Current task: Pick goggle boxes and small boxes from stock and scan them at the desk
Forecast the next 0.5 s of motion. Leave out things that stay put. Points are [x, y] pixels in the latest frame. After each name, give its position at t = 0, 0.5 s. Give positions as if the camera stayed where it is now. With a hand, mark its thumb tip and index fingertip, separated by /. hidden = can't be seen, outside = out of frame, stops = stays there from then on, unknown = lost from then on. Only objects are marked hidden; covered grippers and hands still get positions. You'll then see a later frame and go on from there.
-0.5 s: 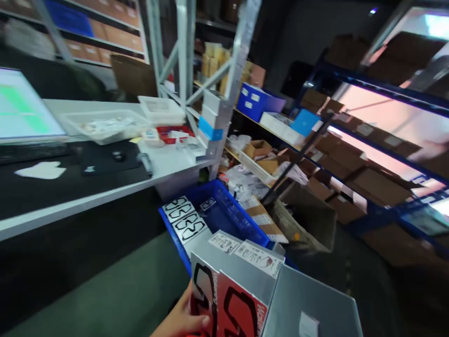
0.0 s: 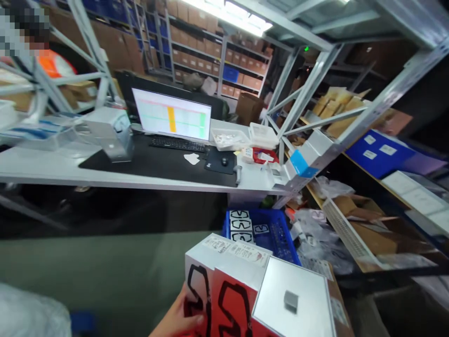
bunch of red and silver goggle boxes: [256, 292] [215, 267]
left hand: [201, 314]/[205, 284] [171, 284]/[173, 265]

